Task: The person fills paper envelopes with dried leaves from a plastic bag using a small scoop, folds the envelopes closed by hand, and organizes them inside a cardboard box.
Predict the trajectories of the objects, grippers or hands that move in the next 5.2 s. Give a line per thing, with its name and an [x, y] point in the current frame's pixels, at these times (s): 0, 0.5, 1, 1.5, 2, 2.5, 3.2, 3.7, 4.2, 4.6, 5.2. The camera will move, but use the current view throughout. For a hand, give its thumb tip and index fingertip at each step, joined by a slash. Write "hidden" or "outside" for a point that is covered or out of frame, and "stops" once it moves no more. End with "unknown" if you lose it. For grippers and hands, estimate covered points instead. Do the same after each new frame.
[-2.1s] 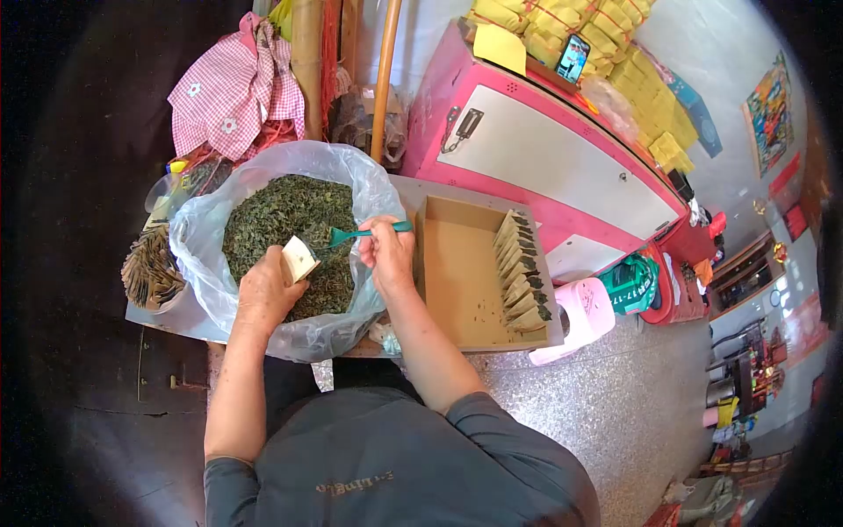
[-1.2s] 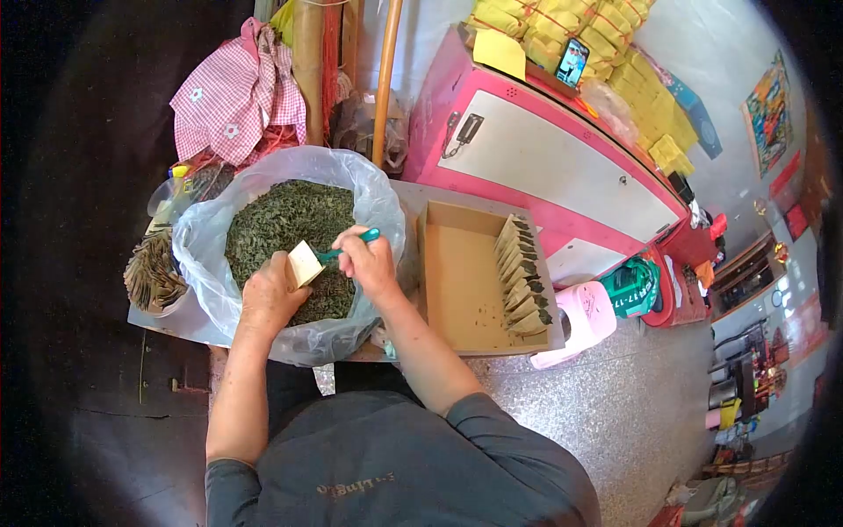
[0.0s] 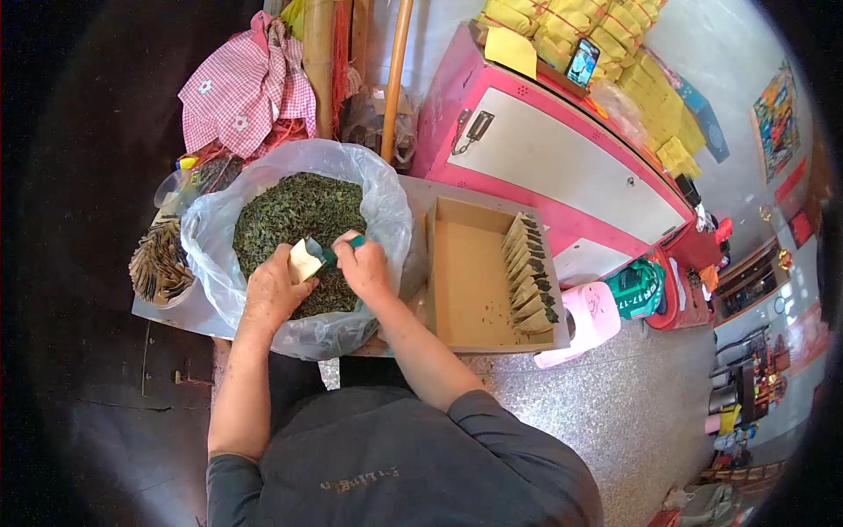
green plastic scoop: [339, 249] [361, 232] [367, 232] [335, 244] [343, 237] [340, 247] [358, 238] [325, 257] [362, 229] [357, 241] [368, 225]
right hand: [344, 241]/[340, 245] [374, 224]/[363, 227] [385, 222]/[372, 227] [332, 238]/[328, 244] [351, 230]/[345, 233] [344, 237]/[337, 244] [371, 224]/[359, 232] [312, 259]/[319, 260] [375, 221]/[365, 222] [372, 231]/[388, 206] [316, 266]/[315, 241]

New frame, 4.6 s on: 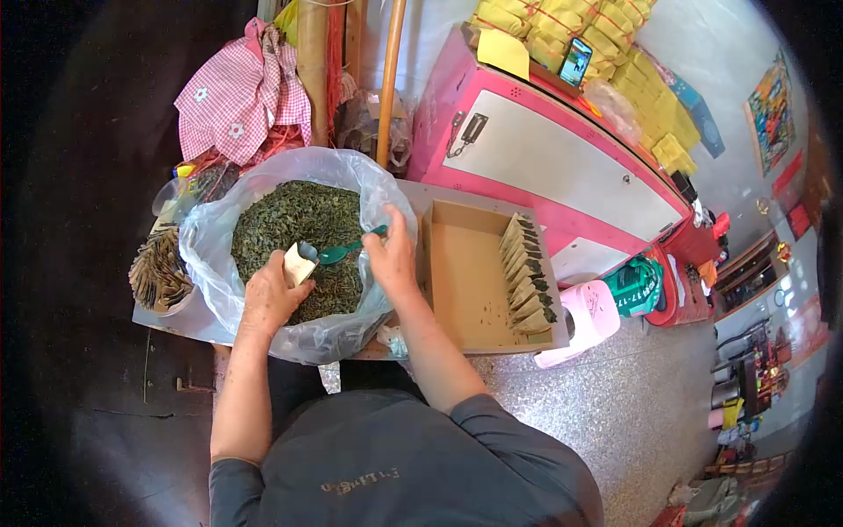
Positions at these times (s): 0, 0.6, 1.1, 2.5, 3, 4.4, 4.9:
small paper envelope: [299, 263] [304, 264] [307, 265] [298, 272] [300, 265] [334, 268] [561, 328]
left hand: [309, 285]/[286, 266] [317, 276]/[296, 253] [311, 281]/[299, 252] [321, 280]/[315, 267] [320, 281]/[322, 266] [349, 285]/[342, 268] [465, 314]/[464, 293]
right hand: [369, 235]/[384, 210] [314, 271]/[312, 246] [314, 273]/[319, 272] [314, 272]/[319, 272] [331, 262]/[325, 248] [370, 277]/[369, 268] [560, 333]/[560, 331]

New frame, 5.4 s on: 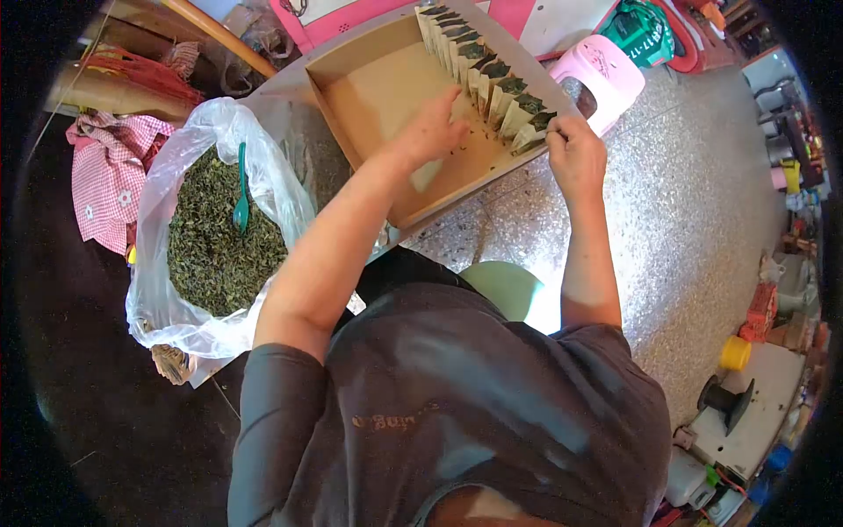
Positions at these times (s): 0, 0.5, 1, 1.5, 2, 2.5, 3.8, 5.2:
left hand: [464, 124]/[457, 90] [482, 119]/[475, 82] [481, 102]/[462, 67] [487, 97]/[478, 65] [480, 101]/[469, 70] [471, 116]/[450, 83] [195, 361]/[158, 352] [185, 372]/[180, 372]
right hand: [554, 132]/[556, 129] [547, 128]/[548, 122] [544, 132]/[546, 121] [543, 129]/[547, 106] [543, 137]/[555, 104] [546, 147]/[568, 107] [267, 248]/[249, 237] [278, 247]/[260, 236]

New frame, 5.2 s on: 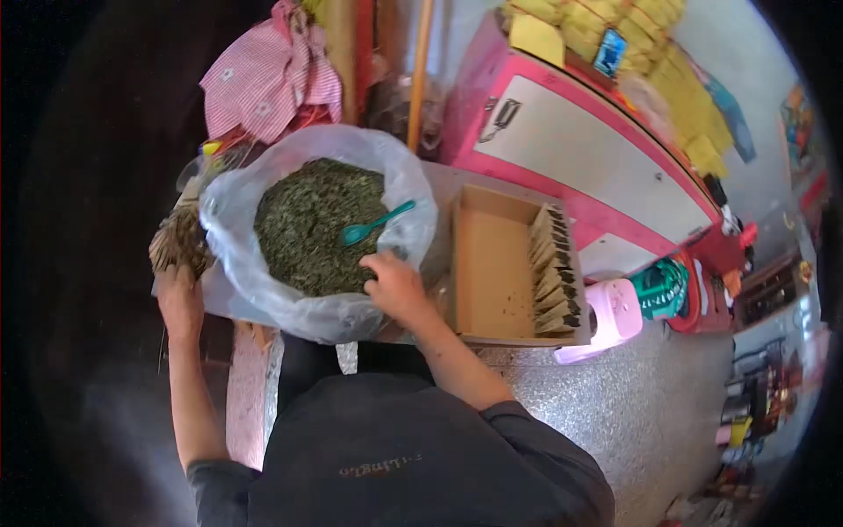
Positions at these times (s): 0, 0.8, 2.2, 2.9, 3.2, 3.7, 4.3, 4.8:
small paper envelope: hidden [245, 242] [360, 253] [360, 255] [355, 245] [351, 246] [347, 239] [336, 252]
left hand: [192, 280]/[190, 274] [209, 255]/[205, 248] [362, 270]/[365, 235] [354, 276]/[356, 236] [356, 272]/[349, 239] [345, 277]/[338, 222] [328, 258]/[327, 224] [339, 276]/[333, 231]
right hand: [373, 282]/[366, 263] [371, 278]/[367, 258] [376, 253]/[380, 251] [367, 290]/[353, 260] [366, 279]/[355, 255] [362, 271]/[353, 251] [347, 262]/[350, 251] [359, 266]/[349, 258]

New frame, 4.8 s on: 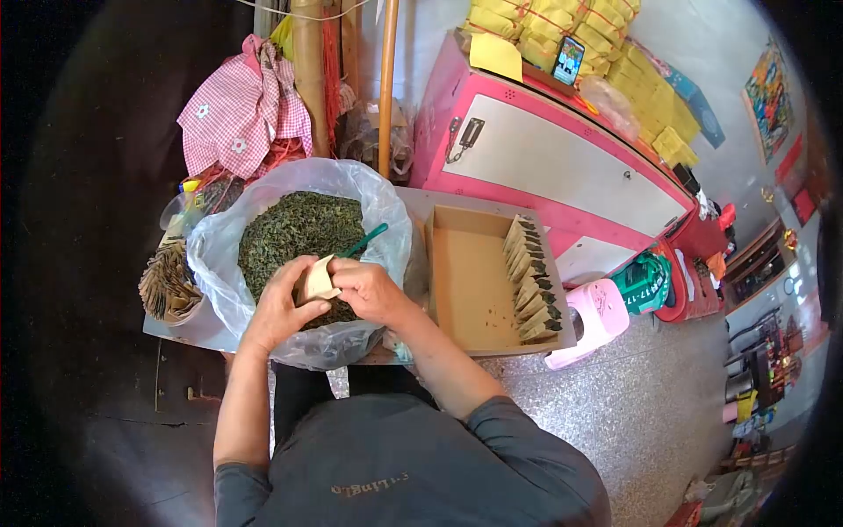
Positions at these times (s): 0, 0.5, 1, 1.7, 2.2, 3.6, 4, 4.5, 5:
green plastic scoop: [362, 242] [362, 242] [362, 242] [362, 242] [341, 261] [336, 257] [338, 263] [349, 256] [354, 248]
small paper envelope: [317, 281] [314, 284] [296, 272] [292, 267] [286, 264] [278, 270] [278, 270] [289, 268] [299, 265]
left hand: [322, 304]/[314, 261] [325, 309]/[315, 268] [308, 298]/[291, 260] [306, 292]/[291, 259] [296, 292]/[282, 264] [293, 294]/[277, 267] [292, 294]/[278, 269] [300, 293]/[279, 263] [305, 290]/[285, 266]
right hand: [341, 292]/[331, 286] [337, 298]/[322, 294] [351, 280]/[334, 256] [332, 293]/[313, 274] [353, 274]/[344, 260] [342, 259]/[341, 248] [339, 256]/[340, 256] [367, 236]/[362, 239] [377, 224]/[372, 228]

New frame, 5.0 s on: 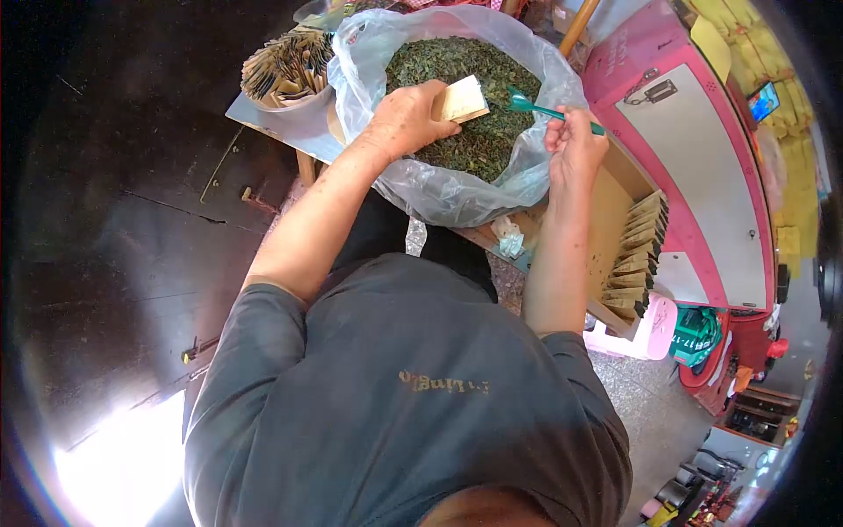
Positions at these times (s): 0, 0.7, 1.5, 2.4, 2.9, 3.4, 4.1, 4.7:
green plastic scoop: [552, 113] [537, 97] [527, 126] [550, 110] [554, 100] [523, 123] [571, 121] [544, 102]
right hand: [570, 108]/[562, 109] [491, 104]/[491, 104] [511, 121]/[504, 125] [534, 108]/[526, 109] [516, 108]/[515, 107] [500, 119]/[495, 123] [561, 123]/[553, 122] [504, 108]/[503, 111]

